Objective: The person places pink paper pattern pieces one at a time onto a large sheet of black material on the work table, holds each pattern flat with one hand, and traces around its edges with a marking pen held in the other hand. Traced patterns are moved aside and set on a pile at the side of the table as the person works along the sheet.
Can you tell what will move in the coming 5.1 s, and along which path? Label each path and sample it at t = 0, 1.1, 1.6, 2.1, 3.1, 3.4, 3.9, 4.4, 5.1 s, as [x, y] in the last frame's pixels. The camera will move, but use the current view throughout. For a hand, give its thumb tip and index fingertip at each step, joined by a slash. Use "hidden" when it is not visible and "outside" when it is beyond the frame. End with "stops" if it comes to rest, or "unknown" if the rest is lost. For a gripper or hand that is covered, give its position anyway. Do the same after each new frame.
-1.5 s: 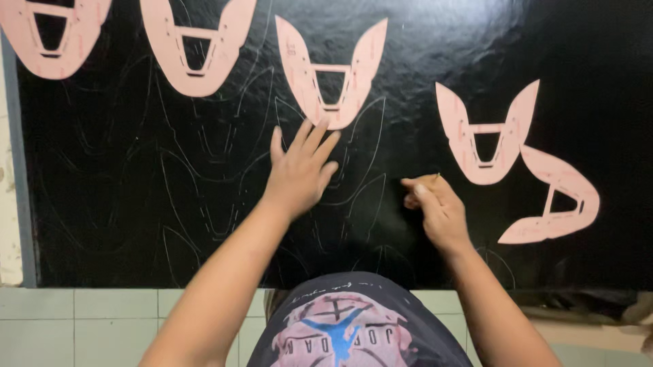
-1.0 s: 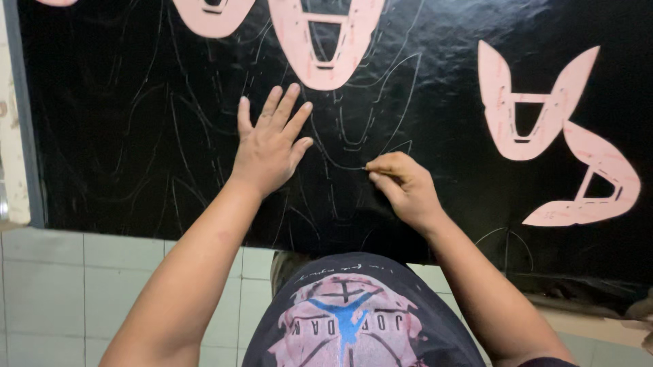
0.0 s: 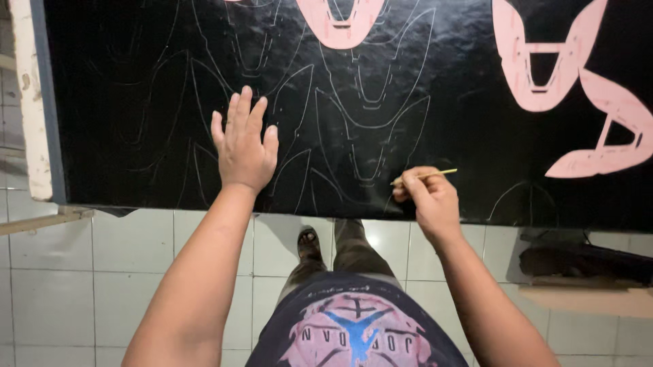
thin yellow marking pen: [425, 176] [319, 294] [313, 222] [315, 107] outside outside outside [613, 121] outside
pink U-shaped paper pattern with red scribbles: [610, 131] [610, 131] [610, 131] [610, 131] [610, 131] [610, 131] [610, 131] [610, 131] outside
left hand: [273, 130]/[262, 100] [223, 255]/[210, 227] [209, 212]/[196, 181] [203, 134]/[190, 102] outside outside outside [308, 68]/[290, 27] [649, 289]/outside
right hand: [409, 175]/[405, 177] [310, 295]/[309, 293] [303, 226]/[302, 221] [300, 108]/[301, 106] outside outside outside [591, 123]/[609, 106] outside

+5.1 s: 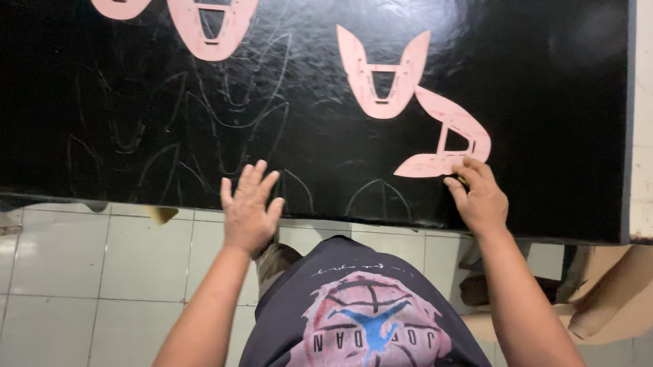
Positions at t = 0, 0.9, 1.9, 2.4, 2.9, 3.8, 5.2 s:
thin yellow marking pen: [460, 179] [570, 116] [407, 162] [417, 151] [421, 247] [452, 259] [407, 150]
pink U-shaped paper pattern marked 37: [383, 74] [383, 74] [364, 147] [356, 153] [357, 149] [357, 149] [365, 144]
pink U-shaped paper pattern with red scribbles: [448, 138] [533, 131] [545, 126] stops
left hand: [280, 202]/[274, 174] [301, 199]/[296, 171] [306, 188]/[295, 160] [295, 159]/[295, 135] [292, 235]/[289, 235] [308, 229]/[308, 192] [352, 182]/[334, 146]
right hand: [447, 183]/[455, 170] [524, 123]/[560, 112] [384, 171]/[394, 169] [397, 154]/[406, 138] [406, 255]/[413, 246] [439, 267]/[435, 255] [395, 145]/[395, 138]

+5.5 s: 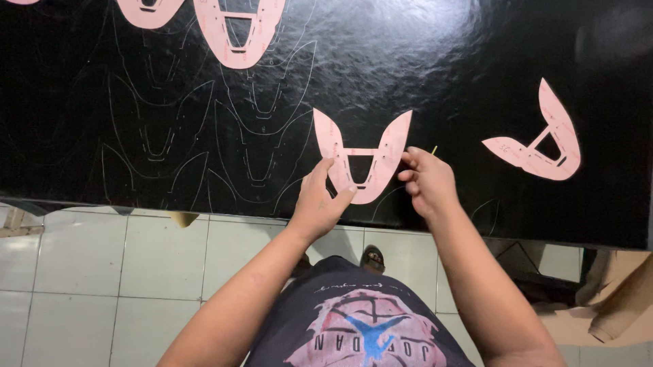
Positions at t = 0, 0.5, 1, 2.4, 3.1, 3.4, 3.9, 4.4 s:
thin yellow marking pen: [431, 155] [416, 167] [417, 149] [422, 144] [417, 144] [418, 144] [417, 145] [382, 132]
pink U-shaped paper pattern marked 37: [360, 158] [360, 174] [365, 161] [363, 164] stops
left hand: [352, 192]/[333, 159] [350, 185]/[354, 179] [329, 175]/[320, 143] [328, 179]/[326, 152] [328, 181]/[324, 154] [332, 186]/[323, 154] [333, 187]/[325, 155] [348, 195]/[327, 164]
right hand: [413, 150]/[405, 154] [393, 167]/[399, 160] [396, 159]/[410, 147] [404, 154]/[417, 121] [402, 153]/[414, 120] [402, 153]/[414, 121] [400, 155]/[414, 122] [373, 139]/[370, 137]

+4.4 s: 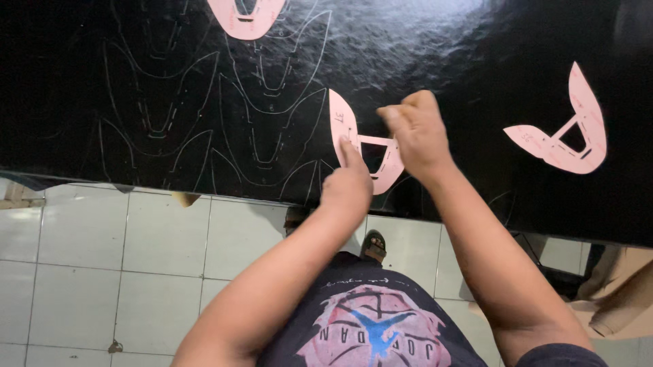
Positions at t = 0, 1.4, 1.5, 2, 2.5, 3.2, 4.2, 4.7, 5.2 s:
thin yellow marking pen: [400, 108] [336, 86] [337, 87] [368, 136] [374, 137] [387, 158] [374, 168] [416, 127] [402, 133]
left hand: [358, 175]/[337, 142] [356, 175]/[350, 160] [355, 173]/[350, 154] [351, 171]/[350, 149] [351, 170]/[350, 149] [349, 171]/[349, 151] [353, 167]/[363, 137] [356, 167]/[373, 137] [360, 163]/[376, 136]
right hand: [390, 115]/[386, 113] [333, 85]/[332, 84] [335, 87]/[333, 87] [366, 138]/[364, 133] [371, 137]/[371, 134] [389, 159]/[386, 160] [373, 168]/[373, 166] [407, 126]/[403, 129] [400, 133]/[400, 133]

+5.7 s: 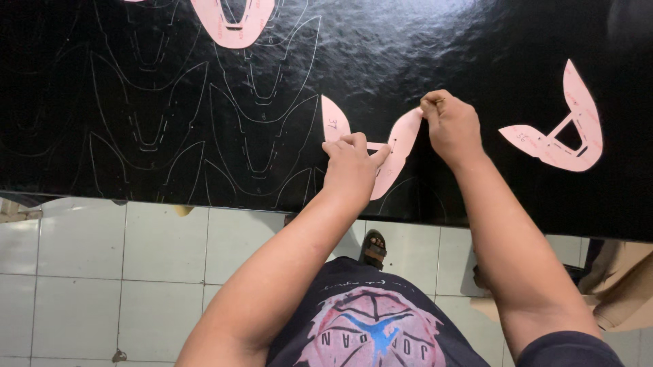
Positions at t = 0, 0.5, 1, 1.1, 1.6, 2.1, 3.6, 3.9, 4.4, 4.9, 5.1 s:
thin yellow marking pen: [431, 102] [437, 100] [408, 158] [409, 165] [372, 206] [354, 173] [378, 187] [392, 179] [400, 168] [406, 157] [403, 157]
left hand: [363, 172]/[386, 142] [363, 174]/[388, 141] [366, 165]/[388, 143] [367, 166]/[388, 144] [351, 184]/[348, 160] [336, 157]/[346, 156] [360, 192]/[350, 156] stops
right hand: [424, 101]/[424, 100] [434, 97]/[434, 98] [408, 163]/[407, 156] [409, 169]/[407, 161] [372, 210]/[366, 203] [345, 172]/[340, 166] [379, 192]/[377, 188] [387, 183]/[385, 178] [394, 169]/[392, 166] [400, 157]/[398, 154] [395, 159]/[395, 154]

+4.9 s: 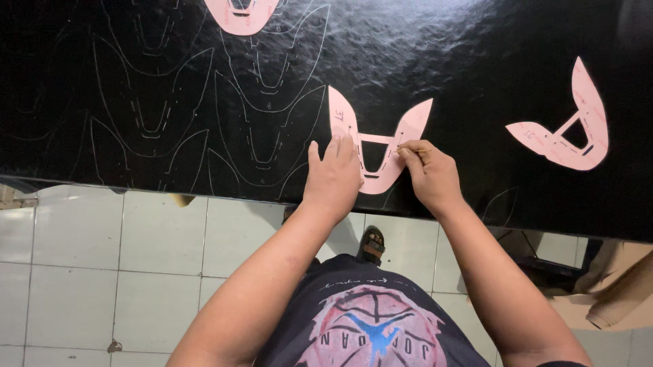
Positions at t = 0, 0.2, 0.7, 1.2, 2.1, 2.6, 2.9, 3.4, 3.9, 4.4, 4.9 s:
thin yellow marking pen: [410, 151] [407, 151] [376, 163] [374, 148] [361, 143] [357, 129] [405, 119] [414, 134] [408, 145] [441, 108] [452, 89]
pink U-shaped paper pattern marked 37: [375, 145] [375, 144] [377, 145] [377, 144] [378, 143] [377, 143] [376, 143] [375, 143] [374, 142] [377, 143] [424, 78]
left hand: [360, 182]/[352, 150] [361, 182]/[353, 147] [360, 182]/[353, 146] [359, 182]/[352, 150] [354, 175]/[351, 146] [357, 176]/[351, 152] [360, 182]/[353, 147] [358, 177]/[383, 158] [357, 177]/[382, 157] [354, 181]/[350, 144] [354, 177]/[343, 138]
right hand: [404, 151]/[402, 148] [399, 153]/[398, 147] [374, 163]/[371, 157] [372, 148]/[370, 143] [358, 143]/[357, 139] [355, 128]/[354, 125] [399, 120]/[395, 119] [410, 134]/[410, 132] [405, 146]/[404, 145] [433, 120]/[422, 125] [447, 97]/[445, 89]

